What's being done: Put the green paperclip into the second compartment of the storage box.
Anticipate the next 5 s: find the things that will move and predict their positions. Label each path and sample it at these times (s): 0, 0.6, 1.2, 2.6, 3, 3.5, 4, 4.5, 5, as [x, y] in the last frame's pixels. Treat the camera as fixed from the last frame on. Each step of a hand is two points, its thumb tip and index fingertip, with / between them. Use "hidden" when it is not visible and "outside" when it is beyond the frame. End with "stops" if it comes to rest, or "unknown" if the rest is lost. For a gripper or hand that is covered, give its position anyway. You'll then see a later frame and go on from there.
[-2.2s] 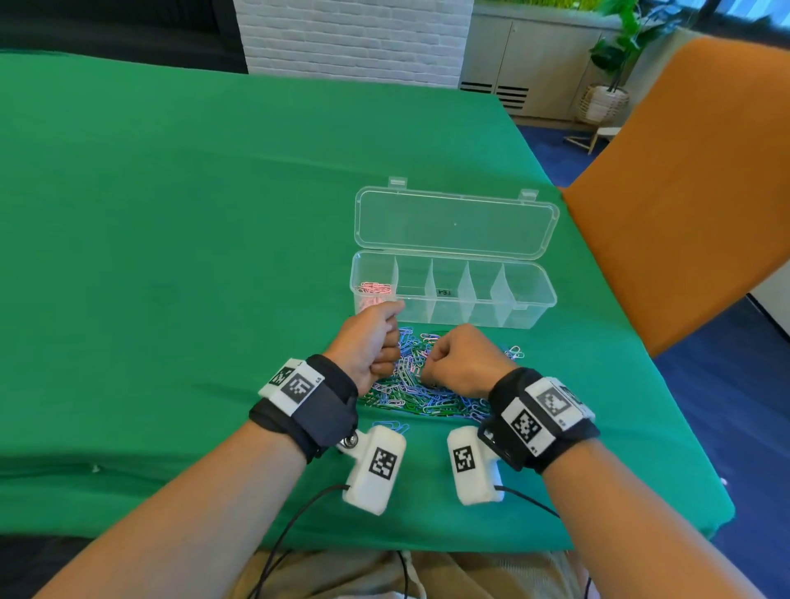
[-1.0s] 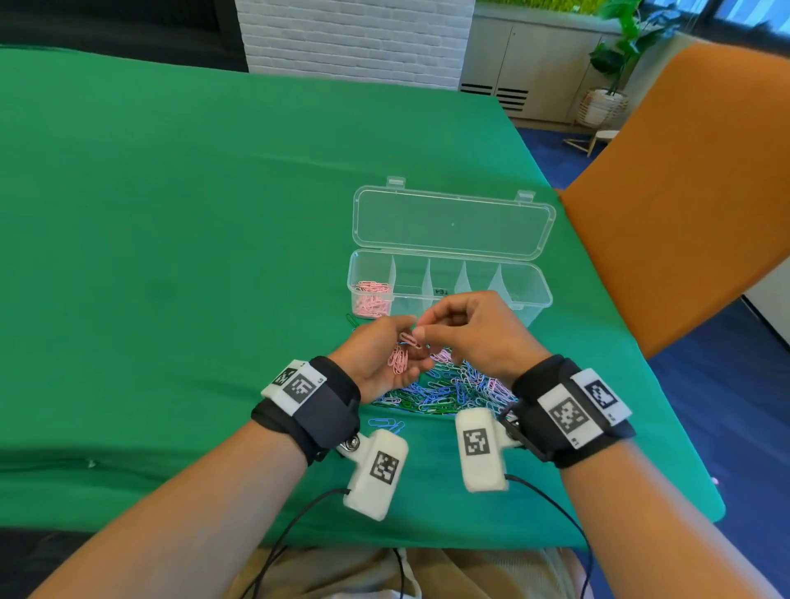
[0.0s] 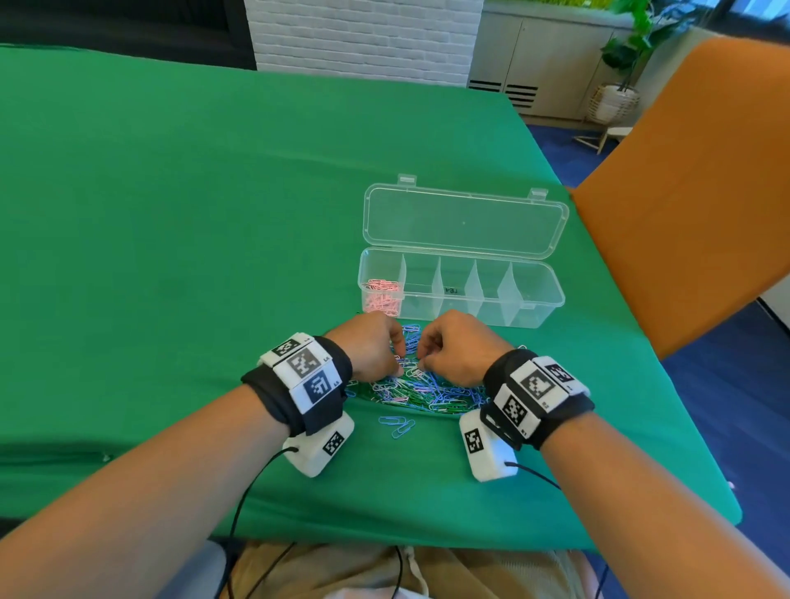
left hand: [404, 370]/[401, 353] [421, 369]/[419, 361] [411, 303]/[422, 334] [365, 199]/[395, 220] [493, 326]/[492, 332] [424, 355]/[442, 344] [437, 353]/[443, 355] [454, 302]/[459, 325] [421, 362]/[418, 362]
right hand: [421, 362]/[419, 364] [433, 368]/[435, 371] [431, 336]/[436, 343] [481, 298]/[477, 304] [493, 323]/[494, 330] [474, 361]/[475, 349] [474, 365]/[472, 372] [467, 336]/[468, 333] [432, 367]/[434, 365]

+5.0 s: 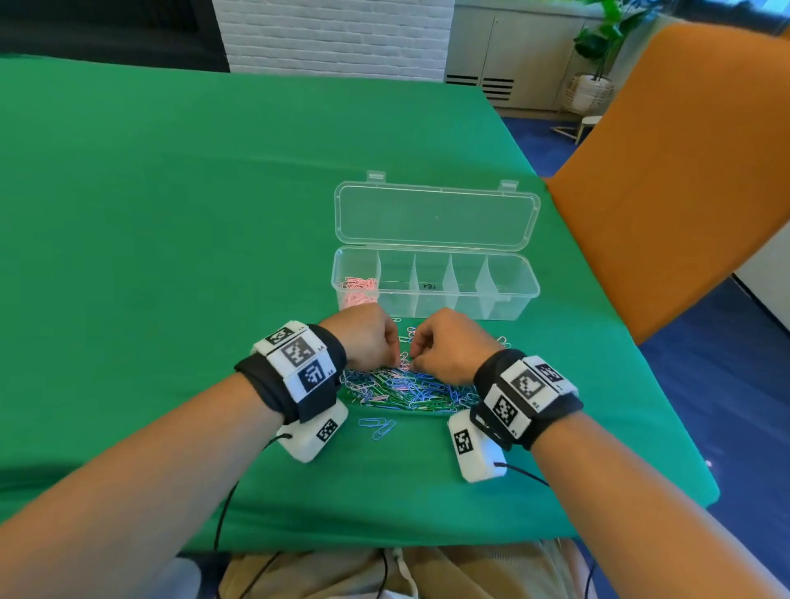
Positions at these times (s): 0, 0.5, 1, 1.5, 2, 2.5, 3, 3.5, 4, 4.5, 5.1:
bunch of pink paperclips: hidden hidden hidden hidden hidden [377, 328] [385, 339] [393, 349] [401, 359] hidden hidden
left hand: [400, 361]/[396, 361] [396, 294]/[394, 321] [414, 305]/[406, 323] [403, 331]/[405, 326] [401, 333]/[396, 335] [400, 319]/[399, 321] [428, 321]/[421, 337] [433, 305]/[403, 339] [397, 311]/[429, 335] [450, 330]/[449, 337] [437, 372]/[443, 366]
right hand: [411, 365]/[413, 364] [416, 342]/[421, 343] [429, 340]/[430, 338] [426, 336]/[419, 332] [429, 337]/[431, 343] [420, 319]/[422, 322] [443, 348]/[452, 360] [430, 334]/[425, 337] [446, 306]/[446, 316] [448, 373]/[456, 369] [468, 373]/[468, 363]

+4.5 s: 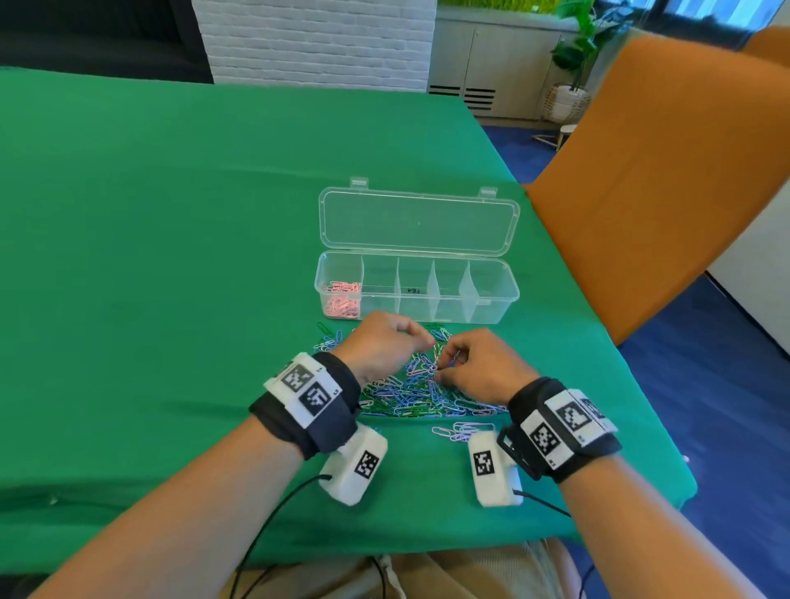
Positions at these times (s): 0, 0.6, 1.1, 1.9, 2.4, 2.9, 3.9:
left hand: [433, 335]/[433, 342] [422, 378]/[428, 371] [411, 372]/[411, 373] [408, 361]/[396, 369] [387, 336]/[372, 343] [397, 346]/[390, 364] [420, 388]/[435, 376]
right hand: [433, 378]/[440, 374] [452, 377]/[452, 367] [457, 363]/[459, 370] [421, 388]/[428, 386] [408, 411]/[408, 400] [406, 401]/[405, 378] [466, 397]/[463, 385]

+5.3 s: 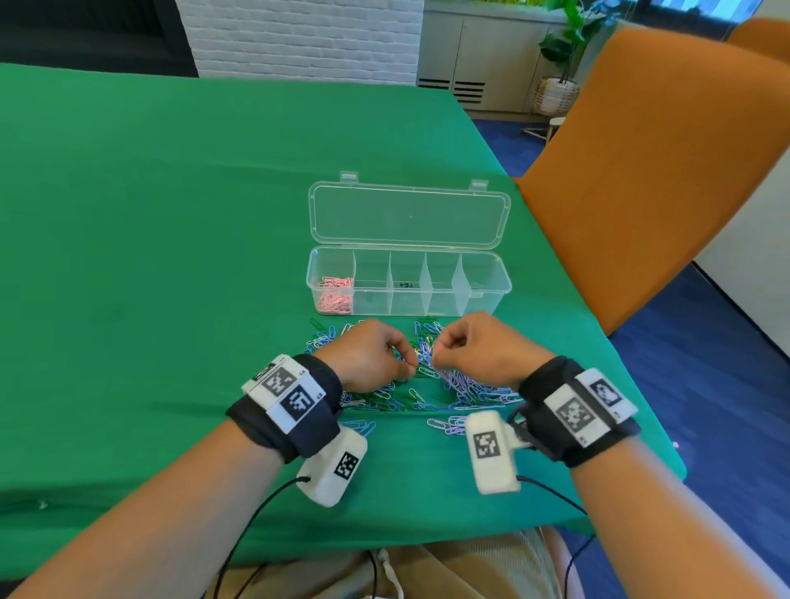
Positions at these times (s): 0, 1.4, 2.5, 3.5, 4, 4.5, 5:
bunch of pink paperclips: hidden hidden [441, 357] hidden hidden [418, 375] hidden
left hand: [417, 367]/[415, 368] [434, 386]/[411, 379] [448, 325]/[462, 339] [436, 358]/[417, 378] [438, 340]/[438, 356] [429, 346]/[438, 354] [468, 311]/[465, 335]
right hand: [435, 359]/[439, 368] [469, 365]/[483, 369] [458, 333]/[472, 332] [461, 381]/[469, 386] [453, 370]/[461, 375] [436, 342]/[436, 352] [483, 358]/[488, 361]

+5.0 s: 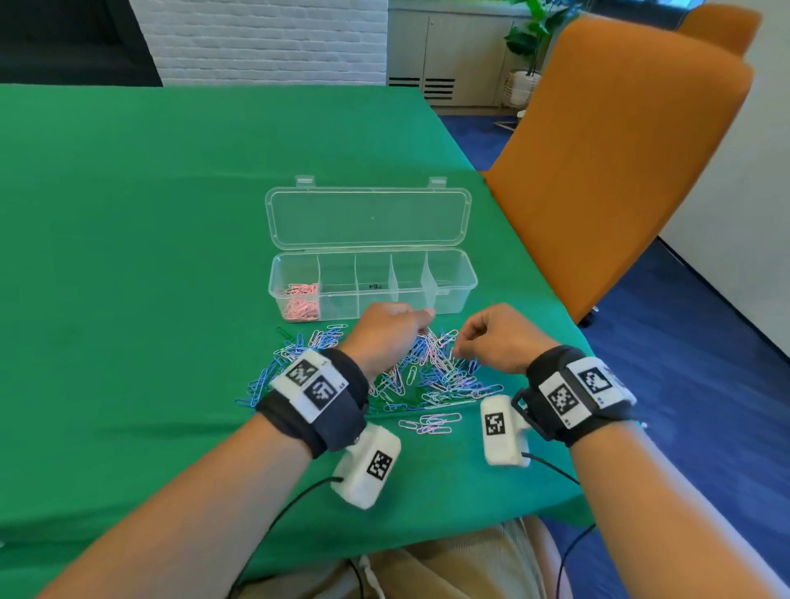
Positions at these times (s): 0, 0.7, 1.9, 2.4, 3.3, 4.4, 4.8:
left hand: [432, 309]/[431, 333] [436, 353]/[439, 349] [408, 371]/[411, 374] [422, 375]/[423, 377] [427, 375]/[409, 385] [381, 324]/[379, 318] [388, 332]/[387, 326]
right hand: [452, 354]/[457, 357] [442, 376]/[440, 354] [444, 366]/[453, 368] [442, 361]/[452, 363] [452, 359]/[449, 359] [410, 355]/[432, 360] [419, 370]/[431, 364]

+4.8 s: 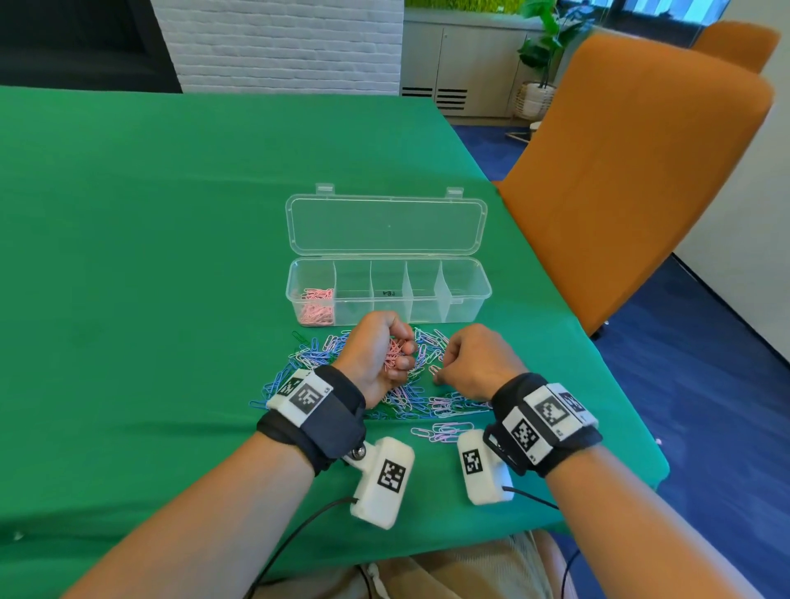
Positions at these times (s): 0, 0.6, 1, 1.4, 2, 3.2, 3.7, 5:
bunch of pink paperclips: [394, 353] [415, 362] hidden hidden hidden [357, 358] hidden hidden
left hand: [403, 340]/[403, 334] [425, 328]/[437, 339] [436, 313]/[442, 341] [443, 361]/[444, 357] [447, 373]/[442, 370] [373, 337]/[366, 347] [390, 341]/[396, 350] [472, 381]/[476, 383]
right hand: [432, 378]/[444, 372] [431, 324]/[441, 326] [462, 372]/[472, 368] [455, 356]/[456, 356] [451, 363]/[452, 364] [448, 366]/[453, 372] [371, 363]/[372, 365] [488, 384]/[489, 376]

